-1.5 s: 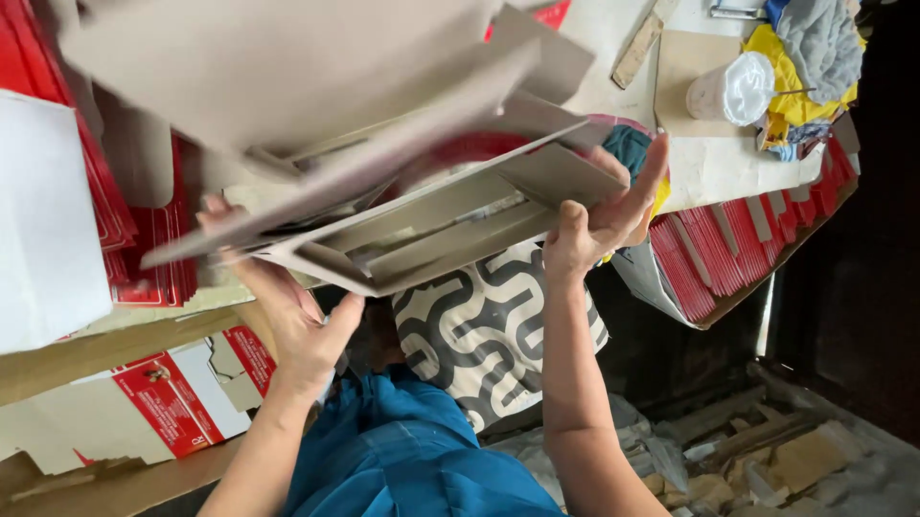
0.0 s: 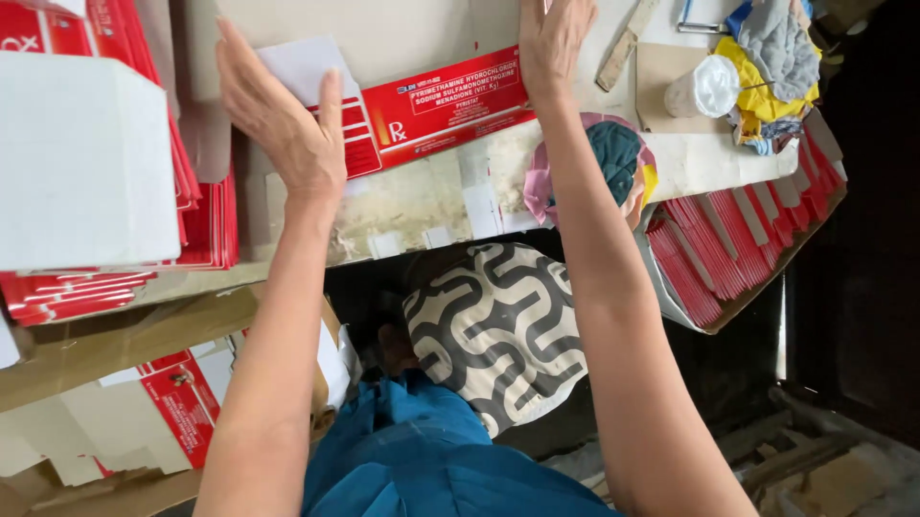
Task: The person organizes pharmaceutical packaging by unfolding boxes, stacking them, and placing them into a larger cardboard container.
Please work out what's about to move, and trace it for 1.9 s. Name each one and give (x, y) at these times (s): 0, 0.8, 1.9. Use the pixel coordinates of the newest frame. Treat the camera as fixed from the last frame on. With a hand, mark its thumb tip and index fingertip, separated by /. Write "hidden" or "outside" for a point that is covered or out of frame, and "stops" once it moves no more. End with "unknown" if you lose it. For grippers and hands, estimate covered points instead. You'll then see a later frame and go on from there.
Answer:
red and white unfolded cardboard cartons: (402, 86) (420, 113) (401, 89)
left hand: (336, 85)/(226, 44) (375, 132)/(306, 77) (374, 132)/(276, 74)
right hand: outside (563, 173)/(600, 125) (558, 191)/(602, 135)

